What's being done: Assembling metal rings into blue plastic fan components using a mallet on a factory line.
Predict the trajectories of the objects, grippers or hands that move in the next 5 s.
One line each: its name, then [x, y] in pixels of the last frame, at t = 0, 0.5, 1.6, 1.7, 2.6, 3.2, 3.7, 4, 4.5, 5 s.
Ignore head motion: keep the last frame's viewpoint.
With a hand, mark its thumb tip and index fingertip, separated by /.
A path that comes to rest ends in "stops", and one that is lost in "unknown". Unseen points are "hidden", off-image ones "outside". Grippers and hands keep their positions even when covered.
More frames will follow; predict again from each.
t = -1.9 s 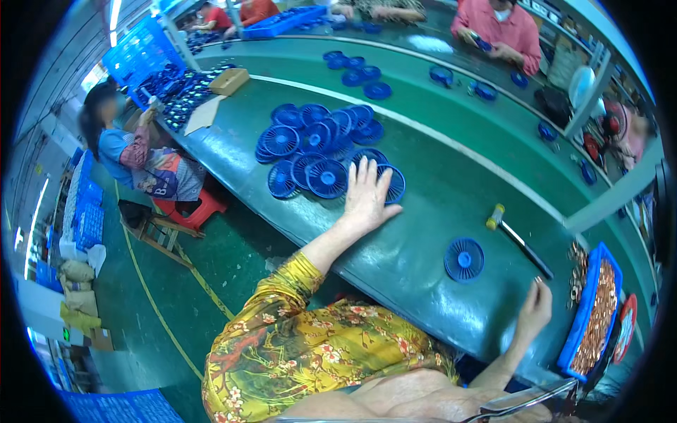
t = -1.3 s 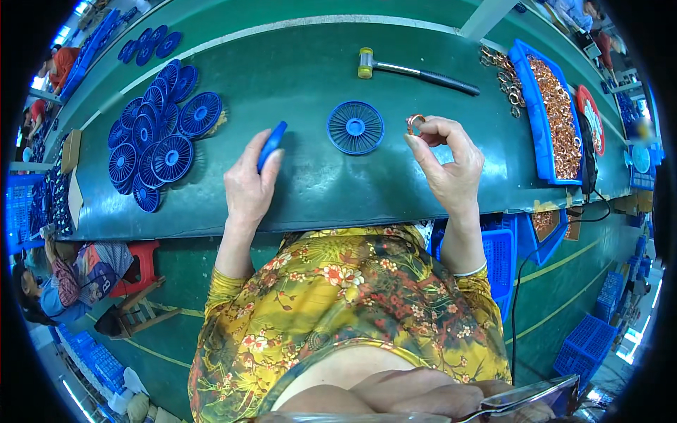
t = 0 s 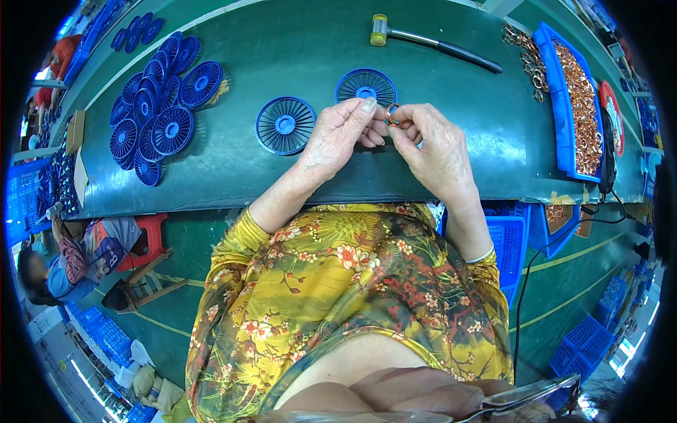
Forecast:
blue fan grille: [286, 125] [286, 125] [286, 125] [286, 125] [286, 125] [273, 124] [471, 135] [493, 168] [423, 144] [257, 149]
copper metal ring: [394, 114] [384, 127] hidden hidden hidden hidden hidden hidden hidden hidden
copper metal ring: hidden hidden hidden hidden [528, 65] [506, 72] [512, 130] [526, 150] [560, 103] hidden
left hand: [373, 103]/[384, 118] [369, 116]/[382, 127] [319, 146]/[298, 118] [320, 153]/[299, 124] [315, 184]/[306, 144] [284, 138]/[275, 129] [425, 104]/[435, 125] [454, 133]/[453, 148] [386, 135]/[385, 129] [249, 152]/[259, 150]
right hand: [394, 129]/[400, 118] [388, 144]/[391, 131] unknown

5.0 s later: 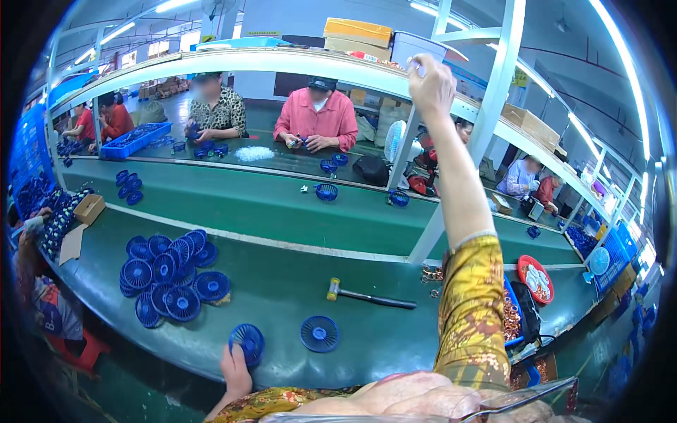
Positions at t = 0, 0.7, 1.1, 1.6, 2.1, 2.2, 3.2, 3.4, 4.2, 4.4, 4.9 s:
blue fan grille: [246, 345] [248, 345] [248, 345] [265, 337] [285, 342] [286, 344] [290, 349] [292, 349] [301, 347] [300, 347] [296, 342]
copper metal ring: hidden hidden [452, 304] [416, 322] [403, 328] [399, 329] [358, 339] [355, 344] [333, 350] [316, 353] [304, 346]
left hand: [235, 346]/[240, 348] [227, 345]/[234, 339] [229, 345]/[237, 341] [241, 331]/[254, 334] [261, 335]/[274, 339] [262, 336]/[275, 340] [270, 341]/[283, 349] [272, 342]/[283, 349] [290, 343]/[296, 339] [289, 342]/[298, 336] [295, 358]/[292, 346]
right hand: [412, 65]/[415, 61] [448, 224]/[454, 217] [448, 304]/[452, 305] [419, 315]/[424, 318] [413, 328]/[405, 330] [411, 329]/[401, 331] [360, 344]/[362, 343] [352, 351]/[358, 350] [331, 360]/[335, 354] [315, 362]/[319, 357] [302, 354]/[305, 348]

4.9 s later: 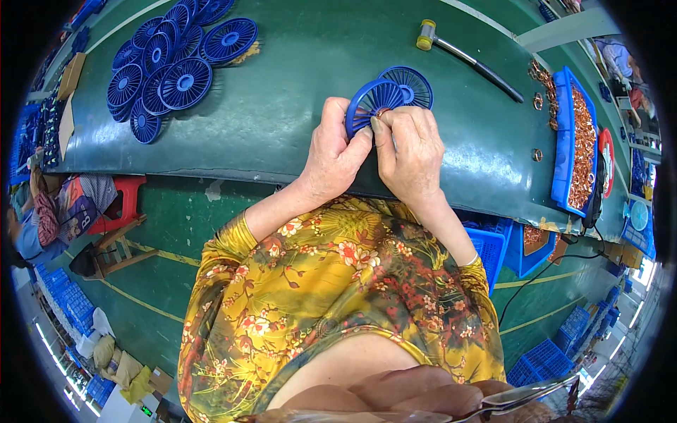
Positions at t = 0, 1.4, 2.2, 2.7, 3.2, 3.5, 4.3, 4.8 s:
blue fan grille: [376, 109] [361, 98] stops
blue fan grille: [230, 39] [230, 39] [383, 104] [394, 97] [395, 121] [398, 124] [387, 142] [393, 133]
copper metal ring: [536, 154] [491, 121] [410, 126] [402, 99] [401, 127] [399, 135] [397, 140] [396, 144]
left hand: [362, 131]/[359, 111] [236, 71]/[209, 30] [349, 88]/[365, 84] [383, 126]/[370, 104] [395, 127]/[387, 90] [395, 137]/[387, 98] [387, 134]/[389, 109] [391, 143]/[386, 106]
right hand: [377, 126]/[383, 119] [489, 134]/[489, 123] [398, 141]/[417, 136] [393, 102]/[408, 95] [413, 125]/[419, 81] [403, 122]/[412, 89] [382, 154]/[392, 133] [400, 135]/[404, 97]

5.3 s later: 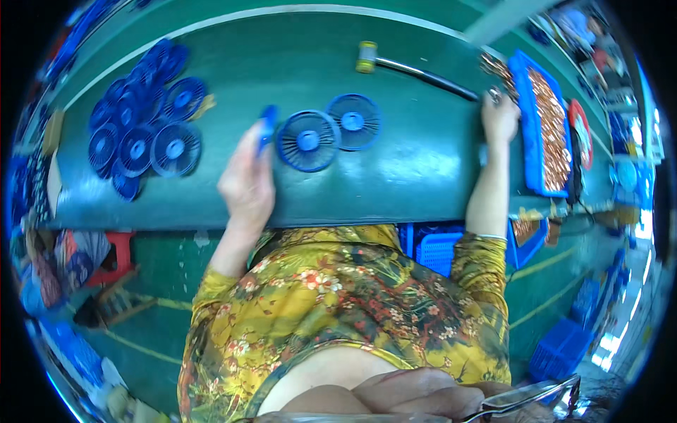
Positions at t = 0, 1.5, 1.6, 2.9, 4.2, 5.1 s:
blue fan grille: [176, 149] [226, 115] [238, 117] [350, 150] [401, 178] [423, 157]
copper metal ring: [493, 95] [480, 109] [477, 107] [369, 149] [396, 189] hidden
left hand: [265, 148]/[258, 126] [210, 135]/[198, 125] [219, 133]/[210, 124] [334, 139]/[338, 123] [389, 193]/[390, 150] [236, 88]/[197, 65]
right hand: [487, 95]/[500, 96] [476, 116]/[480, 117] [474, 115]/[478, 115] [363, 161]/[373, 159] [398, 185]/[401, 142] [503, 95]/[508, 103]

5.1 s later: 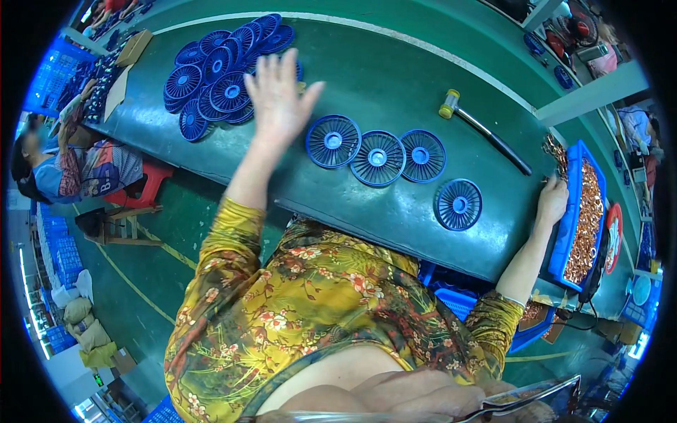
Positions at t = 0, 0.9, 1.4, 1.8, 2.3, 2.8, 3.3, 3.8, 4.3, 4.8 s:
blue fan grille: [290, 72] [421, 155] [423, 152] [419, 189] [367, 128] [323, 121] stops
blue fan grille: [230, 92] [230, 92] [230, 92] [230, 92] [230, 92] [230, 92] [248, 84] [411, 148] [422, 163] [414, 221]
copper metal ring: hidden [441, 175] [429, 161] [421, 192] [373, 133] hidden hidden hidden hidden hidden
copper metal ring: hidden hidden hidden hidden hidden hidden [535, 196] [474, 184] [424, 171] hidden
left hand: [323, 86]/[297, 51] [404, 140]/[402, 134] [408, 171]/[404, 152] [420, 186]/[426, 159] [366, 141]/[363, 115] [288, 107]/[279, 80] [249, 92]/[245, 75] [383, 127]/[398, 132] [412, 166]/[416, 139] [425, 212]/[431, 180]
right hand: [551, 177]/[554, 186] [433, 183]/[445, 180] [425, 169]/[438, 164] [426, 199]/[426, 178] [528, 174]/[545, 168] [549, 191]/[549, 198] [531, 198]/[535, 201] [465, 192]/[475, 191] [422, 188]/[426, 176] [425, 220]/[419, 200]

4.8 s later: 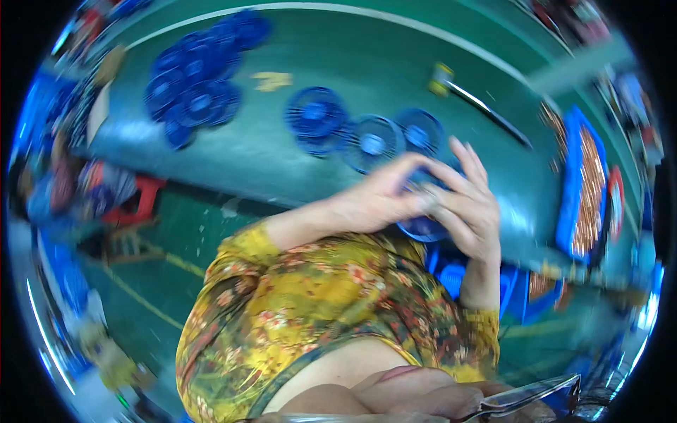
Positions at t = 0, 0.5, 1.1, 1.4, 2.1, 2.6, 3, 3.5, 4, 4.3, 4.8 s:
yellow-headed mallet: [481, 108] [481, 108] [481, 108] [481, 108] [481, 108] [481, 108] [481, 108] [481, 108] [481, 108] [481, 108] [476, 121]
blue fan grille: [425, 206] [451, 179] [292, 98] [301, 102] stops
blue fan grille: [200, 104] [200, 104] [200, 104] [200, 104] [209, 91] [196, 73] [336, 96] [440, 154] [443, 148] [438, 175] [495, 250]
copper metal ring: hidden hidden hidden hidden hidden [542, 172] [528, 159] [443, 161] [444, 155] [437, 182] hidden
left hand: [437, 196]/[439, 163] [445, 204]/[449, 167] [299, 113]/[289, 88] [315, 120]/[308, 98] [230, 92]/[213, 79] [197, 87]/[194, 88] [308, 99]/[315, 93] [420, 143]/[426, 135] [428, 166]/[428, 131] [434, 168]/[437, 142] [469, 249]/[496, 238]
right hand: [436, 205]/[428, 185] [455, 187]/[464, 155] [542, 161]/[555, 162] [544, 166]/[546, 173] [547, 167]/[545, 179] [546, 168]/[547, 175] [524, 170]/[527, 167] [434, 169]/[446, 170] [435, 161]/[451, 146] [449, 179]/[440, 158] [491, 145]/[500, 142]

